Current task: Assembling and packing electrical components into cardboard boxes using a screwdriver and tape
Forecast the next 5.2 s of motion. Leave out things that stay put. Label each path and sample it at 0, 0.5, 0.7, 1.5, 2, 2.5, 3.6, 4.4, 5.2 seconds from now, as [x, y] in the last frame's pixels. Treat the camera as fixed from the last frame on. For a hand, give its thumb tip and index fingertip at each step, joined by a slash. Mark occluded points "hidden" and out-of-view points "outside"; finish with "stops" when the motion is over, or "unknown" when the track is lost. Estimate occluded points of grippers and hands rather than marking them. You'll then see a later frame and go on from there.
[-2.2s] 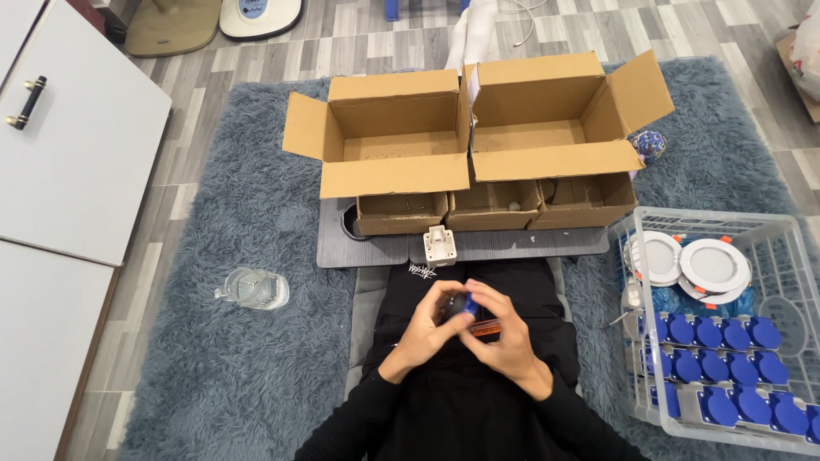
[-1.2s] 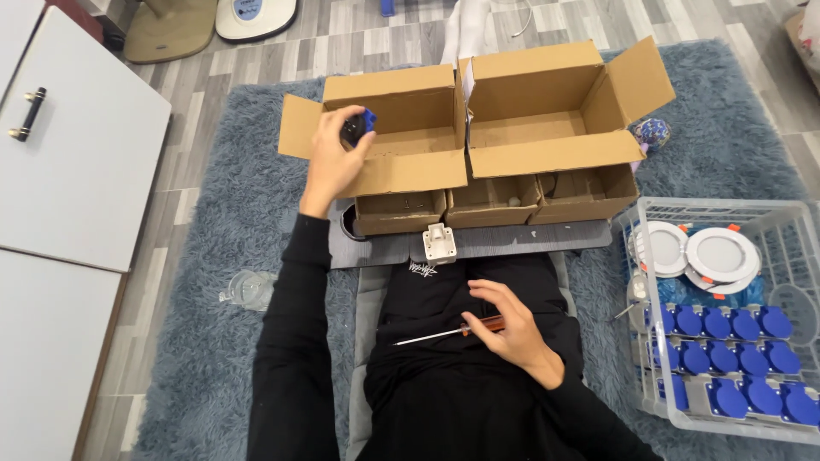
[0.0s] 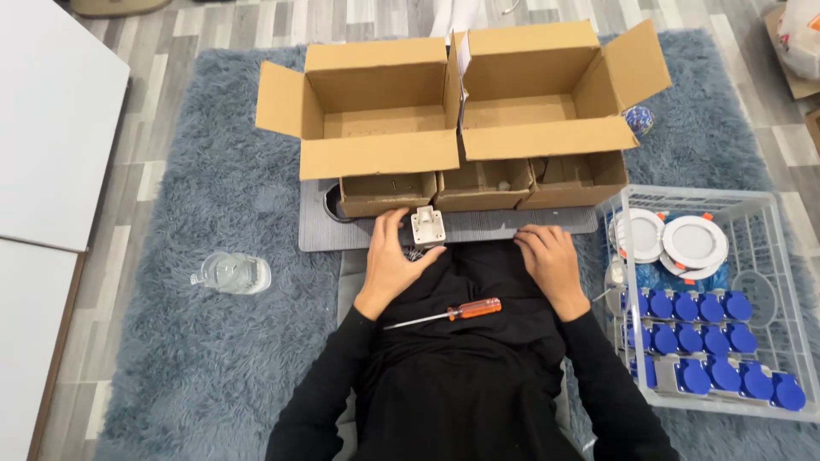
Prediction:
white square socket housing: [428, 227] [430, 228] [431, 225] [439, 215] [438, 218] [440, 221] [445, 222] [440, 223] [438, 227]
left hand: [442, 249]/[407, 207] [449, 246]/[416, 208] [451, 242]/[419, 208] [452, 232]/[427, 204] [453, 233]/[426, 205] [455, 240]/[433, 193] [458, 243]/[437, 201] [452, 248]/[440, 205] [454, 252]/[439, 211]
right hand: [518, 237]/[515, 233] [509, 236]/[509, 236] [506, 236]/[508, 234] [485, 215]/[484, 208] [452, 209]/[449, 203] [479, 215]/[477, 210] [468, 214]/[464, 210] [446, 234]/[443, 234] [446, 235]/[440, 235]

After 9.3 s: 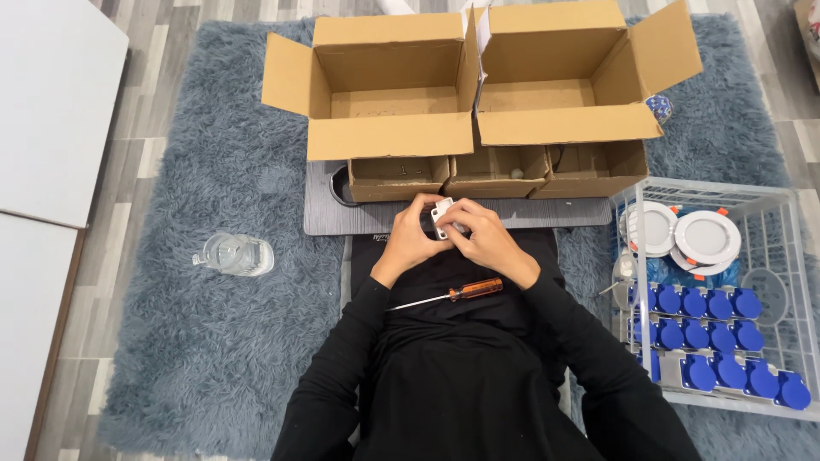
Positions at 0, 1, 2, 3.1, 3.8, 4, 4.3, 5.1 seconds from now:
white square socket housing: [442, 218] [448, 217] [449, 225] [451, 228] [452, 241] [449, 244] [461, 246] [461, 246]
left hand: [455, 244]/[441, 202] [458, 239]/[442, 198] [459, 251]/[445, 207] [461, 252]/[447, 209] [447, 234]/[455, 216] [441, 235]/[451, 220] [464, 270]/[461, 229] [463, 276]/[454, 220]
right hand: [447, 229]/[441, 229] [468, 205]/[463, 202] [466, 215]/[461, 212] [468, 218]/[463, 217] [484, 223]/[476, 221] [479, 227]/[474, 221] [476, 246]/[466, 222] [474, 253]/[469, 219]

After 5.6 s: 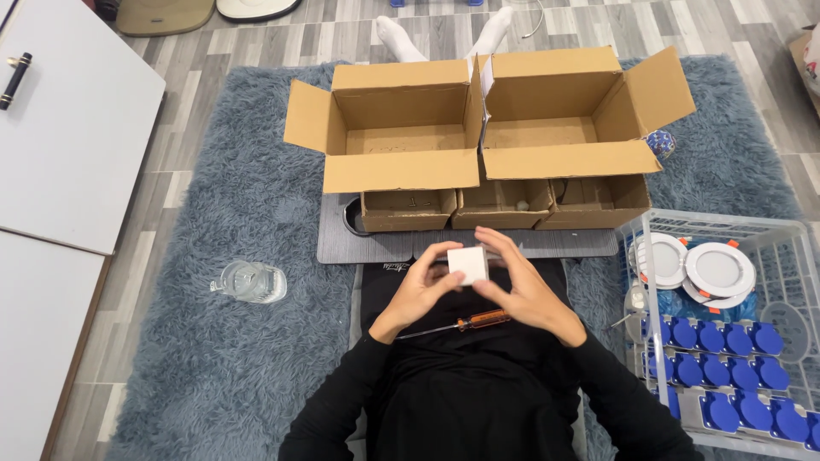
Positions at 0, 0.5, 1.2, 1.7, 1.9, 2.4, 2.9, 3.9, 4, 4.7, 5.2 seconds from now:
white square socket housing: [468, 265] [466, 264] [467, 265] [466, 271] [466, 266] [531, 95] [495, 120] [489, 128] stops
white socket with blue cap: [710, 411] [710, 411] [710, 411] [710, 411] [710, 411] hidden hidden [700, 411] [697, 408] [658, 296] [458, 264]
left hand: [462, 276]/[460, 246] [459, 274]/[456, 237] [469, 290]/[458, 239] [461, 279]/[462, 244] [468, 289]/[459, 240] [456, 267]/[450, 237] [451, 267]/[449, 247] [497, 332]/[482, 326] [496, 331]/[482, 324] [486, 314]/[482, 305] [454, 281]/[448, 249]
right hand: [475, 280]/[474, 237] [474, 287]/[475, 238] [473, 285]/[475, 236] [472, 294]/[464, 249] [472, 291]/[463, 248] [530, 107]/[543, 74] [497, 119]/[503, 96] [667, 394]/[696, 391] [666, 405]/[700, 392] [645, 322]/[670, 294] [454, 281]/[459, 247]

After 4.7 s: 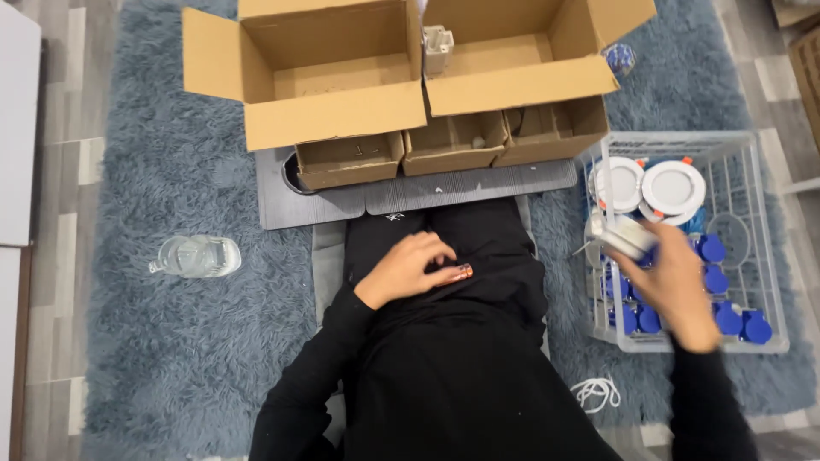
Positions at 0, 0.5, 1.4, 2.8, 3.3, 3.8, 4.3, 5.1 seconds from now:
white socket with blue cap: [627, 239] [410, 225] [399, 220] [406, 221] [405, 220] [404, 220] [414, 222] [402, 213]
left hand: [453, 270]/[449, 261] [416, 240]/[406, 206] [395, 217]/[400, 202] [396, 218]/[404, 202] [402, 218]/[399, 203] [404, 213]/[399, 201] [455, 167]/[441, 162] [433, 299]/[433, 283]
right hand: [614, 258]/[639, 227] [416, 240]/[417, 203] [457, 217]/[461, 197] [405, 232]/[411, 195] [404, 231]/[410, 196] [403, 231]/[409, 196] [403, 231]/[413, 197] [418, 236]/[429, 193]

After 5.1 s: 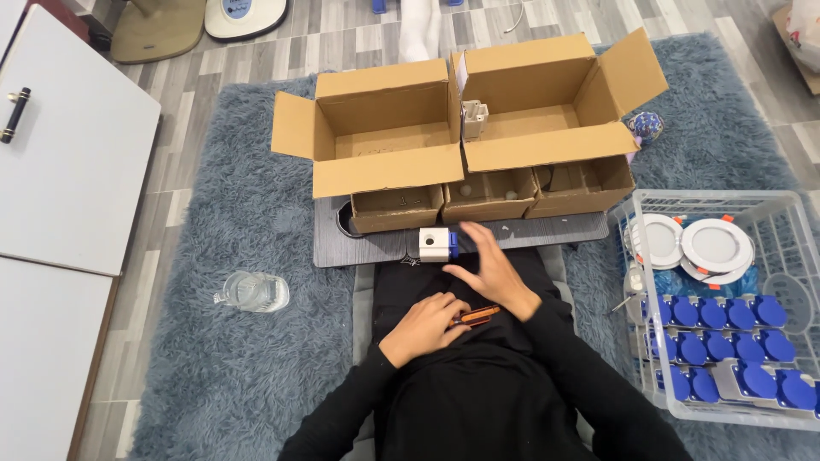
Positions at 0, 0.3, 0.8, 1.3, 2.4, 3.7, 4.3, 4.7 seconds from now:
orange-handled screwdriver: [455, 321] [463, 306] [529, 270] [527, 263] stops
left hand: [463, 329]/[464, 313] [462, 317]/[470, 300] [439, 257]/[448, 236] [450, 258]/[455, 237] stops
right hand: [450, 266]/[461, 226] [481, 315]/[477, 290] [571, 270]/[564, 263] [567, 263]/[562, 257] [561, 258]/[555, 256] [557, 259]/[556, 247] [557, 259]/[555, 249] [560, 247]/[549, 246]

